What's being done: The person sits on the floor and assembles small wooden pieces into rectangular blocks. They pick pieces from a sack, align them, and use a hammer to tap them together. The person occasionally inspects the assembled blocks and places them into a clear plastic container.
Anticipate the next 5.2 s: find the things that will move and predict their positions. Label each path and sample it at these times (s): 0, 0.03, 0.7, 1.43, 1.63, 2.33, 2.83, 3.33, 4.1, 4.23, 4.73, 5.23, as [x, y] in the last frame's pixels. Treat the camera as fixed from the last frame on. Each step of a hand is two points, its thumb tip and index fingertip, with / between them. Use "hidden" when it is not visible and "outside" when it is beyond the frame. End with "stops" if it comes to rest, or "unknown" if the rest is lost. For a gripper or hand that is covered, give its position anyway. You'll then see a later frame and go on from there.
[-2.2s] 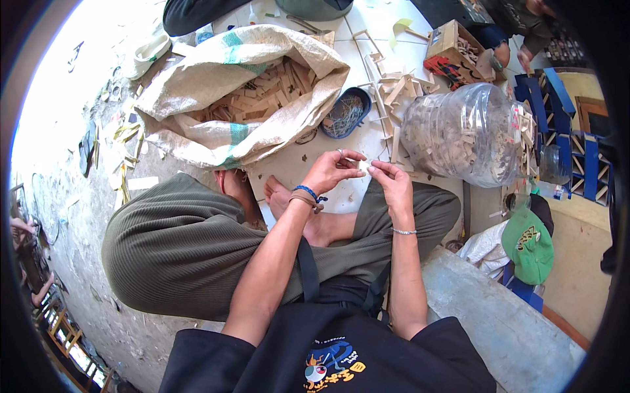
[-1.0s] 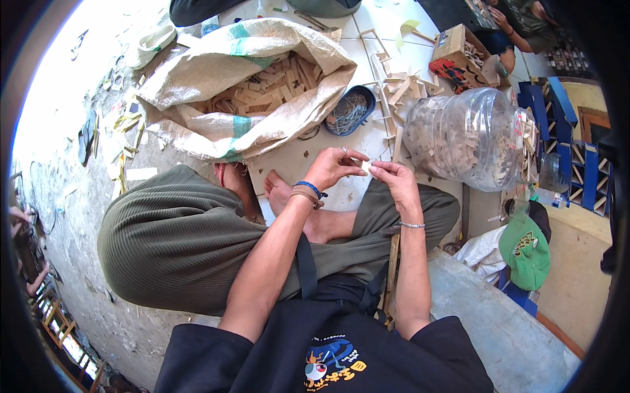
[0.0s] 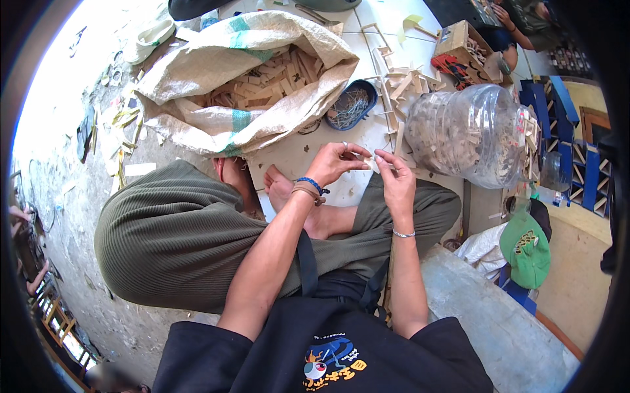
wooden-handled hammer: [391, 267] [391, 267] [391, 267] [391, 267] [391, 267] [391, 267] [391, 267] [391, 267] [391, 267] [391, 267] [394, 209] [385, 202]
right hand: [379, 158]/[378, 150] [378, 159]/[377, 151] [376, 160]/[376, 158] [376, 162]/[377, 158] [375, 162]/[376, 158] [376, 164]/[375, 157] [371, 161]/[370, 161] [368, 162]/[366, 161] [413, 222]/[413, 217] [397, 267]/[402, 262] [386, 240]/[395, 232] [384, 227]/[398, 205]

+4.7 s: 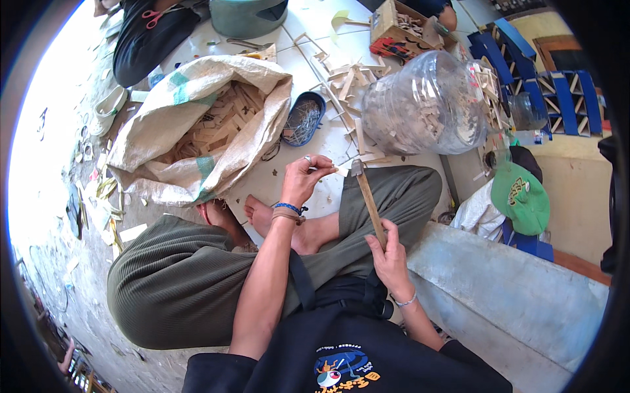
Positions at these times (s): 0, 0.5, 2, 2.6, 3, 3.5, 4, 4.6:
wooden-handled hammer: [370, 204] [359, 200] [361, 196] [374, 187] [374, 188] [382, 185] [376, 188] [361, 188]
slotted wooden block assembly: [339, 171] [333, 167] [337, 166] [338, 165] [339, 165] [328, 158] [326, 158] [332, 155]
left hand: [332, 170]/[330, 166] [333, 171]/[331, 166] [337, 170]/[328, 157] [335, 168]/[324, 155] [335, 167]/[326, 154] [327, 168]/[310, 163] [317, 147]/[319, 161] [324, 165]/[326, 158]
right hand: [373, 236]/[380, 225] [368, 223]/[373, 199] [369, 219]/[374, 194] [375, 215]/[382, 191] [373, 215]/[381, 192] [384, 210]/[390, 191] [378, 210]/[384, 191] [371, 214]/[376, 190]

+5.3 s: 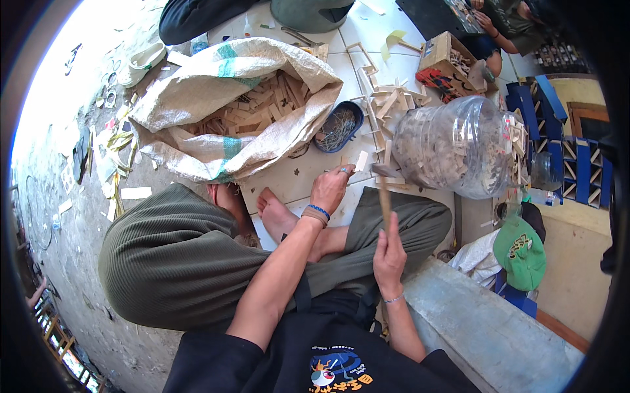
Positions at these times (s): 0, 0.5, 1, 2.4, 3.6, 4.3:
wooden-handled hammer: [386, 205] [411, 247] [397, 275] stops
slotted wooden block assembly: [358, 163] [359, 145] [413, 138] [462, 215] [463, 233] [457, 238]
left hand: [346, 175]/[352, 169] [363, 159]/[362, 159] [410, 155]/[411, 141] [452, 216]/[455, 208] [437, 243]/[474, 201] [449, 262]/[482, 219]
right hand: [384, 232]/[397, 210] [401, 269]/[411, 261] [406, 257]/[409, 255] [484, 201]/[474, 208] [488, 250]/[468, 219] [476, 246]/[461, 222]

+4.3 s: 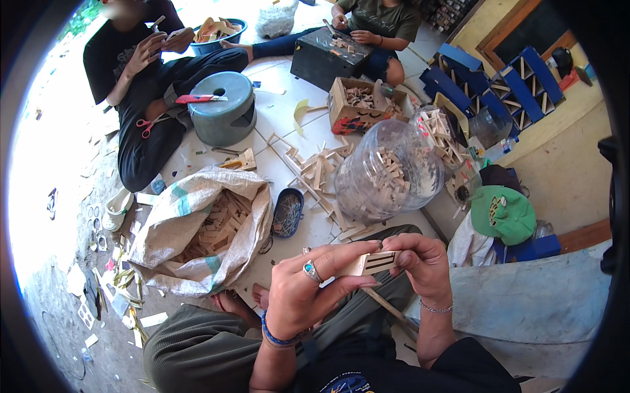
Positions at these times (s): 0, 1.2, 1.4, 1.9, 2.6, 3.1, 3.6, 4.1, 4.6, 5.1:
slotted wooden block assembly: [374, 262] [362, 260] [357, 244] [340, 238] [352, 249] [306, 231] [279, 226] hidden hidden hidden
left hand: [373, 283]/[372, 243] [352, 271]/[356, 241] [342, 251]/[342, 225] [301, 234]/[309, 207] [322, 251]/[326, 220] [279, 229]/[264, 218] [228, 199]/[231, 199] [186, 219]/[186, 211] [203, 241]/[207, 228] [218, 255]/[217, 242]
right hand: [402, 257]/[384, 245] [389, 259]/[374, 247] [388, 245]/[374, 230] [362, 266]/[364, 239] [378, 272]/[378, 249] [319, 235]/[316, 239] [284, 227]/[282, 221] [247, 242]/[241, 237] [216, 231]/[215, 223] [245, 242]/[236, 229]

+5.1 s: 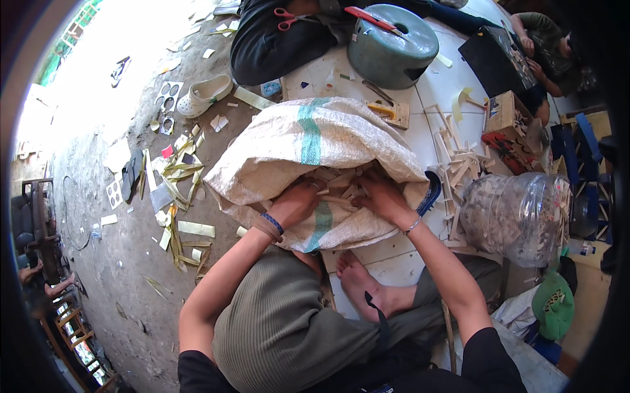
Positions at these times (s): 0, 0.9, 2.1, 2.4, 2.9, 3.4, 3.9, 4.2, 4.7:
slotted wooden block assembly: hidden hidden [424, 242] [404, 232] [405, 242] [405, 247] [404, 246] [405, 243] [422, 238]
plain wooden strip: hidden hidden [409, 235] [389, 229] [398, 260] [402, 265] [401, 264] [401, 261] [413, 245]
left hand: [320, 200]/[324, 184] [329, 224]/[340, 205] [426, 245]/[423, 244] [399, 234]/[393, 230] [397, 262]/[406, 241] [395, 268]/[408, 243] [395, 265]/[408, 242] [395, 262]/[404, 244] [420, 254]/[426, 236]
right hand: [357, 200]/[354, 181] [367, 215]/[359, 188] [437, 243]/[426, 238] [407, 231]/[408, 228] [409, 234]/[412, 234] [410, 237]/[413, 238] [407, 235]/[412, 236] [411, 235]/[414, 236] [429, 233]/[425, 236]

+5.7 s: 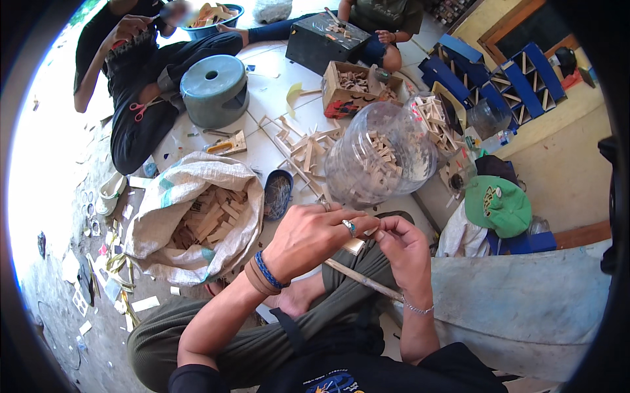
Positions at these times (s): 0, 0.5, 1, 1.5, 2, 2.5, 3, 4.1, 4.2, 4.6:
slotted wooden block assembly: [368, 234] [368, 231] [369, 229] [365, 225] [364, 220] [360, 214] [357, 208] [328, 200] [321, 209] [321, 219]
plain wooden strip: [354, 246] [353, 244] [353, 240] [351, 234] [345, 222] [337, 211] [349, 227] [301, 194] [299, 206] [289, 226]
left hand: [351, 238]/[374, 220] [347, 235]/[371, 217] [347, 235]/[371, 218] [347, 230]/[368, 214] [354, 230]/[361, 211] [357, 219]/[359, 207] [336, 221]/[350, 197] [323, 194]/[324, 192] [317, 200]/[319, 202] [281, 199]/[300, 201]
right hand: [375, 233]/[371, 224] [375, 231]/[372, 225] [374, 232]/[371, 224] [373, 228]/[368, 221] [369, 226]/[372, 218] [365, 219]/[364, 218] [358, 208]/[357, 207] [336, 201]/[327, 198] [331, 209]/[326, 205] [325, 221]/[322, 219]

